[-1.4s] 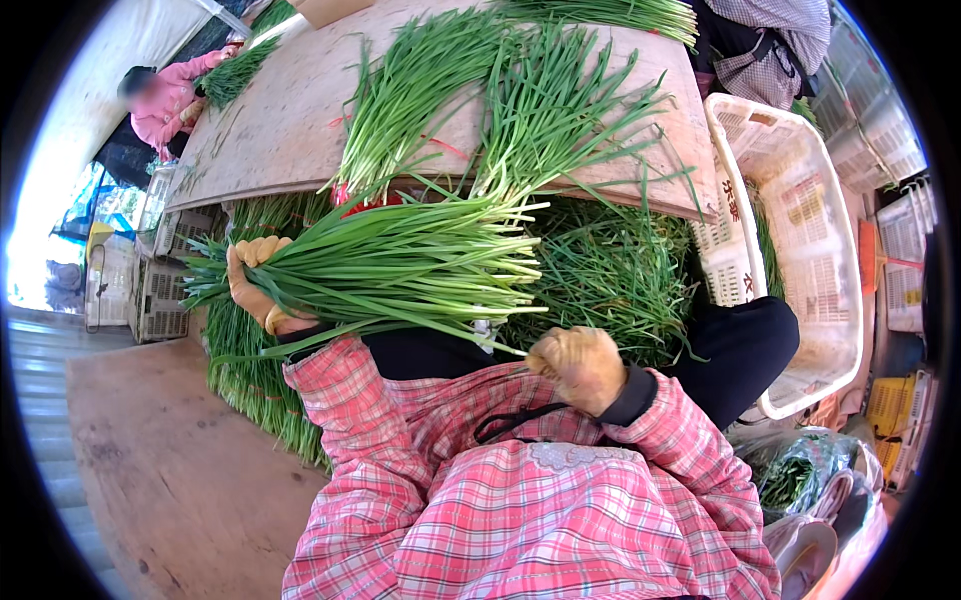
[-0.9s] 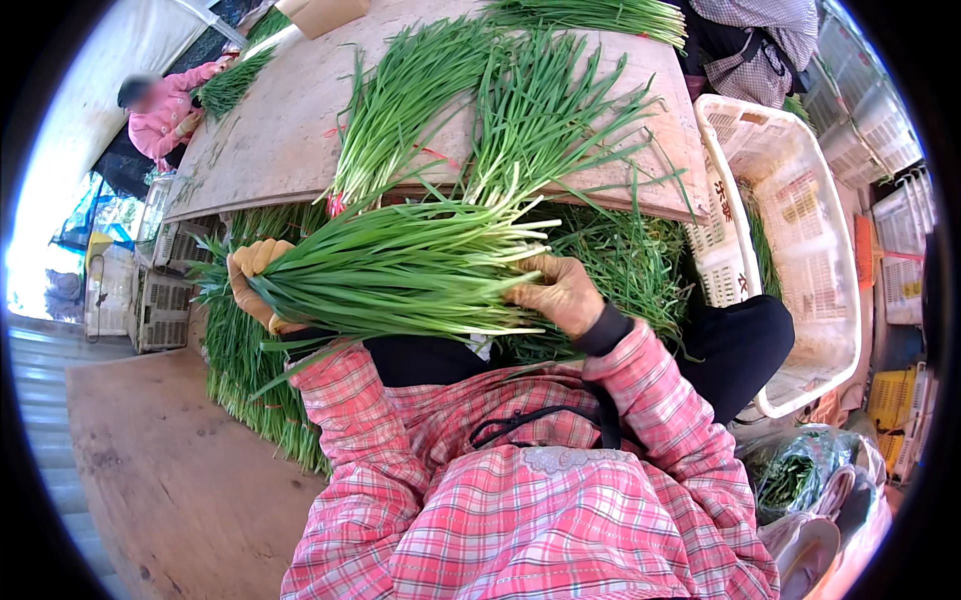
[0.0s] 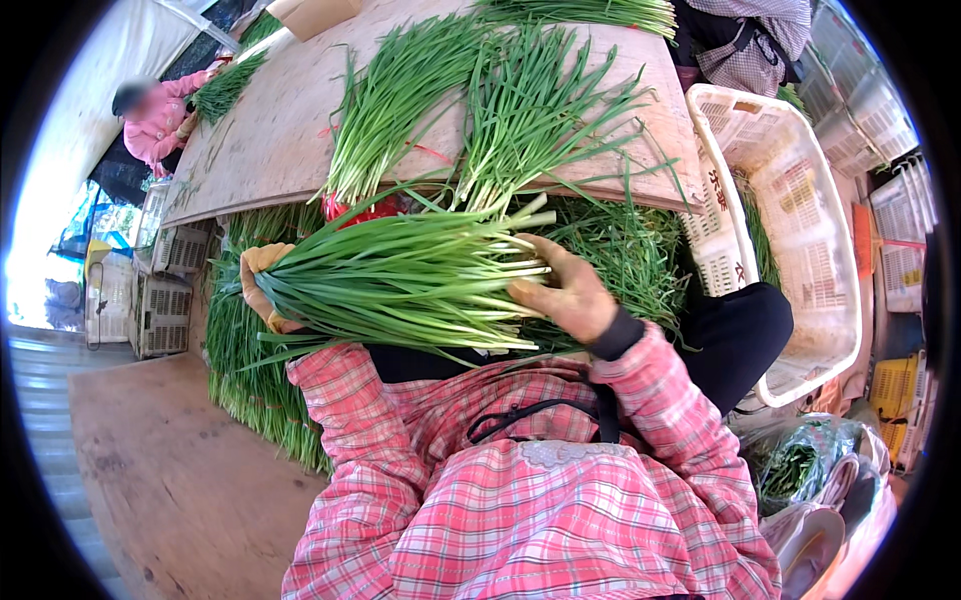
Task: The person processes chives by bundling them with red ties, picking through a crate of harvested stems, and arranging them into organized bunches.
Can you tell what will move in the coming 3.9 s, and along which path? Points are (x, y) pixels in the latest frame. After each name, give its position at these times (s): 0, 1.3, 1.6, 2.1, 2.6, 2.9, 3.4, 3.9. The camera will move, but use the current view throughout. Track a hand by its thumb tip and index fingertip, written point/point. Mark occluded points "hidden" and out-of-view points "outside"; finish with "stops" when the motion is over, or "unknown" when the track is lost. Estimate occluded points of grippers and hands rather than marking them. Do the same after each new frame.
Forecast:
bunch of green chives: (393, 277) (384, 236) (385, 232) (394, 234) (394, 233) (389, 230) (391, 225) (395, 192)
left hand: (241, 259)/(251, 278) (239, 244)/(244, 245) (235, 236)/(240, 242) (244, 232)/(250, 234) (247, 221)/(254, 225) (238, 227)/(243, 231) (235, 222)/(254, 211) (233, 199)/(245, 188)
right hand: (520, 288)/(521, 251) (515, 321)/(509, 317) (562, 328)/(560, 300) (594, 291)/(600, 291) (514, 260)/(505, 252) (590, 288)/(599, 279) (560, 274)/(557, 280) (547, 306)/(550, 303)

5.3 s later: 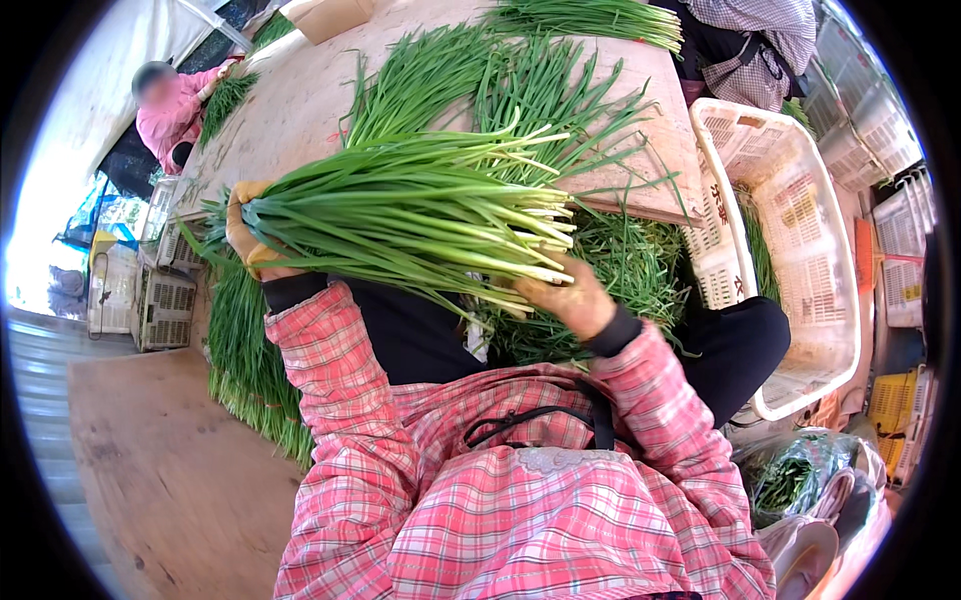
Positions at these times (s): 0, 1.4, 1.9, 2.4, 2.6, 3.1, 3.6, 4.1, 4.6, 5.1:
bunch of green chives: (402, 210) (337, 290) (349, 287) (350, 290) (346, 299) (349, 305) (349, 313) (345, 290) (341, 355) (349, 375)
left hand: (238, 192)/(242, 205) (182, 260)/(198, 270) (205, 218)/(224, 235) (211, 223)/(229, 241) (207, 239)/(223, 255) (194, 257)/(214, 269) (197, 267)/(217, 277) (247, 212)/(267, 233) (166, 320)/(172, 323) (153, 370)/(161, 380)
right hand: (522, 297)/(522, 256) (529, 312)/(521, 293) (465, 315)/(475, 303) (685, 247)/(673, 242) (726, 254)/(722, 245) (470, 289)/(457, 261) (572, 287)/(577, 273) (385, 293)/(358, 246) (485, 333)/(477, 320) (566, 288)/(562, 257)

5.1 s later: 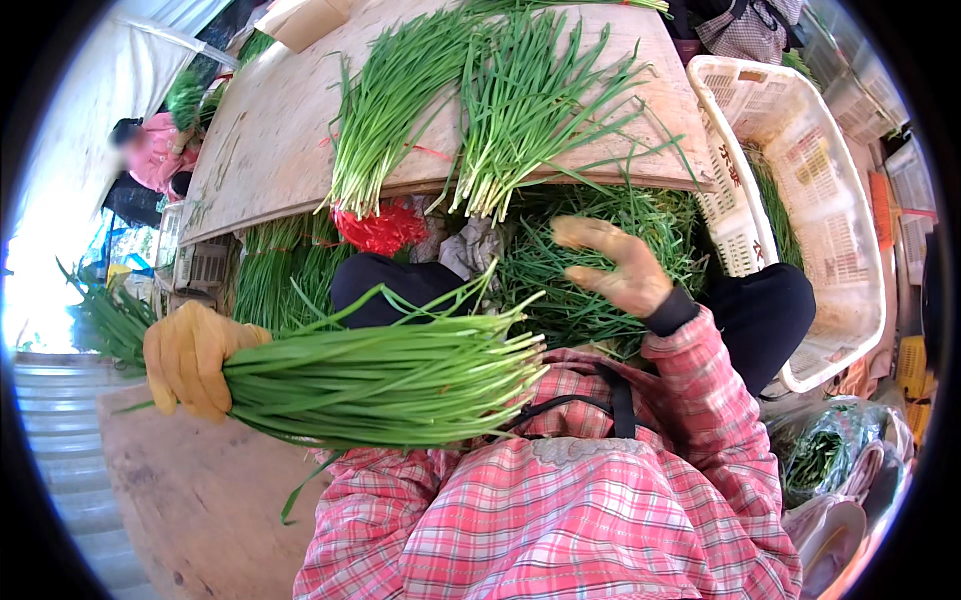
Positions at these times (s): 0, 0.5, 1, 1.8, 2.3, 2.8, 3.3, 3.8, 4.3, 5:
bunch of green chives: (353, 382) (350, 387) (354, 378) (359, 346) (384, 342) (377, 340) (385, 335) (381, 328) (379, 324) (388, 308)
left hand: (164, 398)/(172, 407) (163, 414)/(173, 428) (171, 392)/(180, 406) (183, 362)/(179, 353) (193, 332)/(208, 343) (193, 328)/(205, 332) (205, 303)/(221, 312) (211, 290)/(219, 296) (225, 293)/(229, 295) (242, 270)/(245, 277)
right hand: (573, 270)/(565, 238) (525, 308)/(510, 292) (534, 312)/(536, 309) (502, 347)/(487, 277) (574, 336)/(574, 322) (521, 263)/(519, 262) (588, 229)/(565, 218) (534, 308)/(528, 289) (519, 294)/(505, 276) (534, 301)/(531, 278)

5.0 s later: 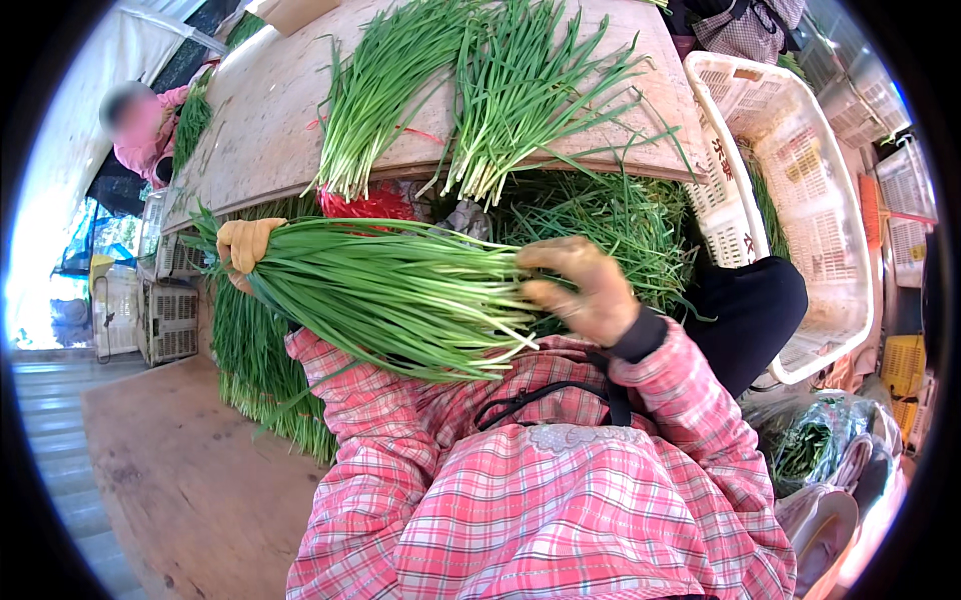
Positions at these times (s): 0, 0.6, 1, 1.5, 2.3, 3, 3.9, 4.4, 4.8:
bunch of green chives: (378, 292) (374, 301) (379, 302) (384, 304) (426, 203) (447, 96) (432, 98) (432, 91) (422, 99)
left hand: (227, 254)/(230, 260) (222, 262)/(225, 268) (225, 259)/(229, 262) (225, 259)/(228, 262) (291, 94)/(298, 109) outside/(355, 15) (348, 0)/(342, 0) (339, 15)/(333, 14) (324, 14)/(340, 26)
right hand: (531, 286)/(527, 262) (565, 288)/(568, 271) (581, 275)/(580, 278) (529, 285)/(534, 284) (606, 263)/(607, 262) (610, 145)/(604, 143) (520, 299)/(515, 275) (594, 306)/(595, 304) (517, 186)/(538, 135)

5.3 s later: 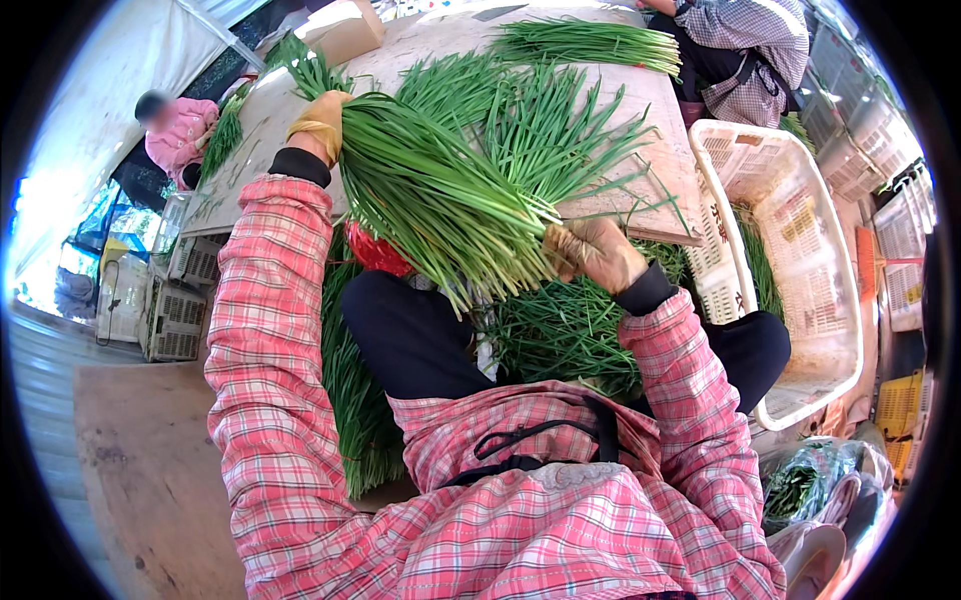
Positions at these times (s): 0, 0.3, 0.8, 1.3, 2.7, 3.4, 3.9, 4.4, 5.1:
bunch of green chives: (428, 183) (440, 181) (438, 179) (452, 178) (435, 159) (438, 148) (460, 123) (497, 117) (472, 135)
left hand: (362, 109)/(361, 114) (379, 97)/(379, 101) (375, 86)/(376, 99) (389, 77)/(391, 91) (365, 62)/(365, 77) (365, 51)/(361, 56) (374, 43)/(368, 44) (406, 27)/(408, 38) (393, 42)/(395, 35)
right hand: (551, 232)/(551, 257) (559, 283)/(566, 311) (527, 271)/(548, 266) (544, 243)/(556, 247) (587, 362)/(587, 357) (570, 353)/(575, 355) (486, 245)/(491, 205) (506, 204)/(537, 184) (507, 239)/(501, 221)

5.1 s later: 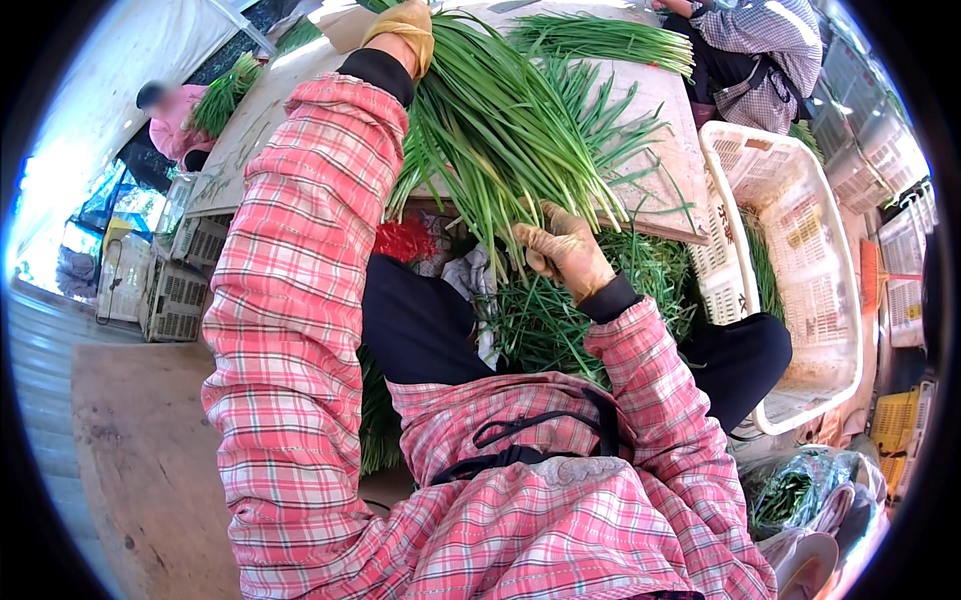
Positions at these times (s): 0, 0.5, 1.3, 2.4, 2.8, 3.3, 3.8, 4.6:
bunch of green chives: (488, 123) (488, 125) (472, 120) (564, 224) (629, 205) (547, 194) (540, 217) (535, 225)
left hand: (415, 28)/(418, 21) (421, 32)/(418, 31) (391, 16)/(389, 18) (578, 56)/(569, 62) (452, 139)/(452, 128) (560, 313)/(567, 286) (526, 307)/(546, 303) (537, 342)/(556, 321)
right hand: (519, 225)/(514, 208) (561, 347)/(572, 345) (604, 364)/(610, 361) (614, 267)/(515, 221) (662, 266)/(576, 215) (576, 223)/(557, 228) (569, 300)/(567, 276) (559, 310)/(552, 293)

